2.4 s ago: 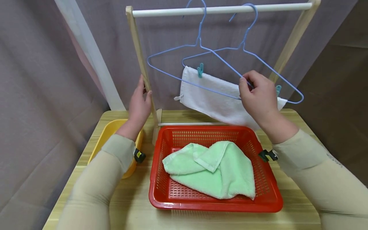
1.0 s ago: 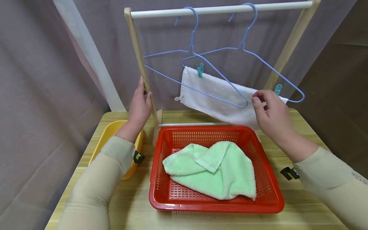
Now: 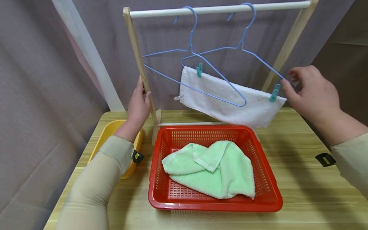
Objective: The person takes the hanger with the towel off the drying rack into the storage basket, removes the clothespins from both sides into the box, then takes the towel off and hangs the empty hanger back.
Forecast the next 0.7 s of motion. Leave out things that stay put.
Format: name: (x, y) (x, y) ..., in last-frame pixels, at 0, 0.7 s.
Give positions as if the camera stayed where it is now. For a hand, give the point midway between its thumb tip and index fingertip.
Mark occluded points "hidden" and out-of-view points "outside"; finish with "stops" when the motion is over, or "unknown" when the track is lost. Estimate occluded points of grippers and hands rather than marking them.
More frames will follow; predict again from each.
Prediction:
right hand: (293, 80) (283, 79)

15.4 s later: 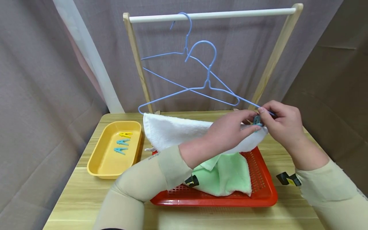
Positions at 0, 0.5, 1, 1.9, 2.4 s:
blue wire hanger: (208, 82) (207, 82) (209, 80) (215, 80) (217, 80)
white towel: (193, 131) (193, 131) (193, 131) (214, 138) (212, 137)
teal clothespin: (258, 121) (255, 126) (256, 123) (212, 116) (179, 115)
left hand: (266, 123) (262, 125) (261, 120) (221, 115) (190, 115)

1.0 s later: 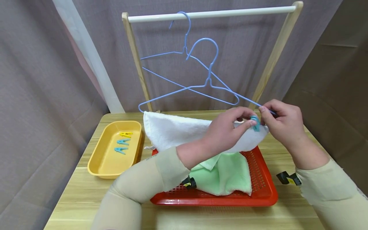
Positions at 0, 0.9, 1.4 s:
blue wire hanger: (209, 80) (215, 79) (217, 79)
white towel: (193, 130) (213, 137) (212, 136)
teal clothespin: (255, 123) (211, 116) (178, 115)
left hand: (261, 119) (220, 114) (190, 115)

